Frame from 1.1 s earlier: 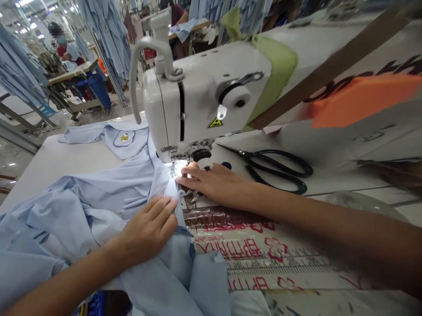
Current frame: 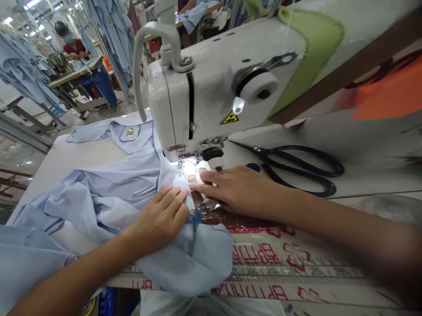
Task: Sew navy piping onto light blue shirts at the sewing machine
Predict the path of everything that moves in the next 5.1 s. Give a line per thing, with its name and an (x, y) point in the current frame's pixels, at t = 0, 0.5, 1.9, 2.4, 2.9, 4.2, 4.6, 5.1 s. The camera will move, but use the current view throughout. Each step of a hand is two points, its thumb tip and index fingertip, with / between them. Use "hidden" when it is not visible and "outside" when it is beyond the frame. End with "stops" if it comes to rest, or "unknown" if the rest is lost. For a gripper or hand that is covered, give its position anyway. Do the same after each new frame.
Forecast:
light blue shirt with navy piping: (125, 186) (127, 187) (138, 188) (144, 190) (135, 187) (119, 181) (120, 186) (117, 193)
small black thread snips: (214, 206) hidden hidden hidden hidden (206, 197) (252, 217) (243, 263)
left hand: (184, 210)/(185, 210) (189, 215)/(191, 213) (149, 128)/(155, 129) (149, 120)/(154, 123) (135, 134)/(143, 132) (189, 202)/(191, 202) (207, 278)/(194, 240) (186, 226)/(179, 212)
right hand: (215, 188)/(192, 185) (215, 190)/(192, 186) (233, 201)/(191, 191) unknown

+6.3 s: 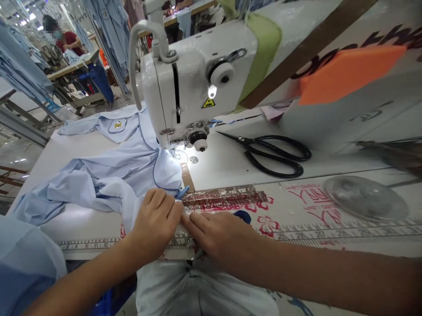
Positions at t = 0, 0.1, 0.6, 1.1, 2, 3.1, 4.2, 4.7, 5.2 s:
small black thread snips: hidden hidden (184, 184) (174, 189) hidden hidden (176, 179) (184, 174) (188, 162)
left hand: (178, 213)/(181, 214) (177, 216)/(182, 209) (173, 212)/(178, 200) (172, 216)/(178, 206) (172, 209)/(178, 200) (176, 213)/(180, 208) (171, 204)/(180, 190) (175, 194)/(178, 193) (178, 197)/(181, 191)
right hand: (196, 234)/(181, 222) (199, 239)/(180, 220) (175, 188)/(184, 190) (177, 178)/(174, 180) (188, 193)/(177, 187) (183, 196)/(180, 195) (179, 179)/(169, 176) (178, 177)/(181, 177) (176, 171)/(183, 169)

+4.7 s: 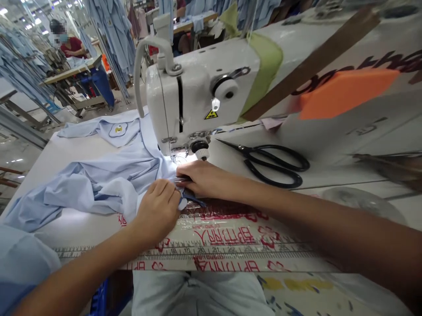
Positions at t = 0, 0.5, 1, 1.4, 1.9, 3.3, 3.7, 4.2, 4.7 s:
small black thread snips: (185, 180) (189, 168) (186, 171) (178, 173) (179, 170) (193, 175) (187, 182) (188, 185) (195, 180)
left hand: (176, 201)/(179, 199) (178, 203)/(181, 198) (177, 199)/(180, 196) (175, 201)/(178, 198) (176, 201)/(179, 197) (157, 172)/(155, 175) (159, 173)/(155, 175) (160, 175)/(159, 176) (172, 200)/(177, 196)
right hand: (178, 183)/(182, 183) (176, 177)/(184, 174) (173, 181)/(183, 178) (171, 179)/(175, 179) (170, 177)/(173, 176) (183, 175)/(179, 174) (180, 174)/(177, 177) (182, 176)/(181, 177) (196, 183)/(177, 177)

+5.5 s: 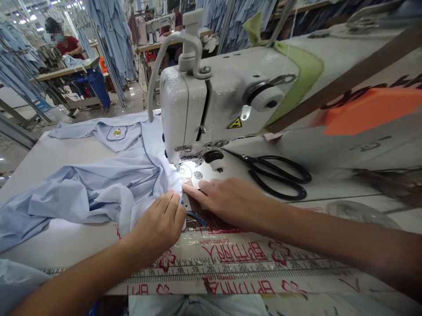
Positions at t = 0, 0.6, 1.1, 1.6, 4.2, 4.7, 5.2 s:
light blue shirt with navy piping: (115, 177) (118, 178) (118, 177) (120, 175) (112, 169) (120, 172) (123, 174)
small black thread snips: hidden hidden (195, 185) (189, 188) hidden (197, 174) (195, 175)
left hand: (178, 211)/(182, 208) (182, 210)/(185, 207) (183, 211)/(186, 206) (183, 210)/(185, 210) (182, 189)/(186, 187) (177, 177)/(177, 177) (171, 177)/(178, 180)

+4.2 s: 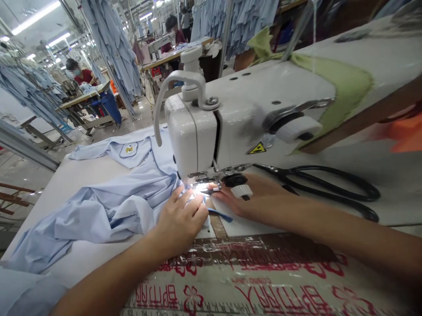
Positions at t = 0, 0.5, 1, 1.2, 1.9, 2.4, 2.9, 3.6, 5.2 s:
light blue shirt with navy piping: (127, 191) (134, 195) (137, 197) (138, 197) (140, 197) (138, 197) (133, 194) (129, 189) (129, 188)
small black thread snips: hidden (218, 194) (216, 194) (216, 193) (221, 190) (217, 195) (221, 208) (212, 196) (211, 196)
left hand: (203, 212)/(207, 209) (195, 196)/(195, 197) (188, 198)/(197, 201) (200, 200)/(196, 198) (199, 197)/(197, 200) (204, 204)/(202, 203) (200, 223)/(209, 214) (207, 226)/(205, 203) (203, 221)/(204, 202)

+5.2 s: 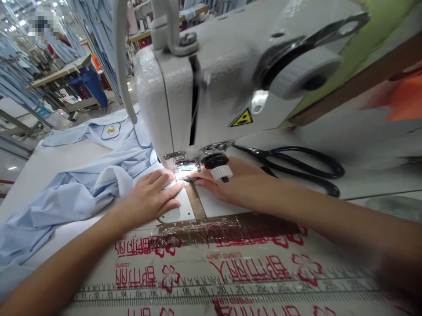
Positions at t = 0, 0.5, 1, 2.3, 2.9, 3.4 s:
light blue shirt with navy piping: (102, 176) (99, 177) (101, 174) (8, 261) (29, 248) (49, 233)
small black thread snips: (190, 179) (193, 179) hidden (141, 269) (160, 248) hidden
large black scissors: (293, 163) (293, 163) (293, 163) (293, 163) (293, 163) (267, 182)
left hand: (180, 204)/(183, 186) (179, 198)/(182, 183) (173, 186)/(182, 178) (86, 284)/(87, 280) (100, 270)/(100, 256) (114, 232)/(113, 227)
right hand: (197, 179)/(197, 179) (196, 178)/(201, 182) (209, 173)/(207, 179) (97, 289)/(127, 278) (159, 248)/(156, 244) (268, 183)/(250, 170)

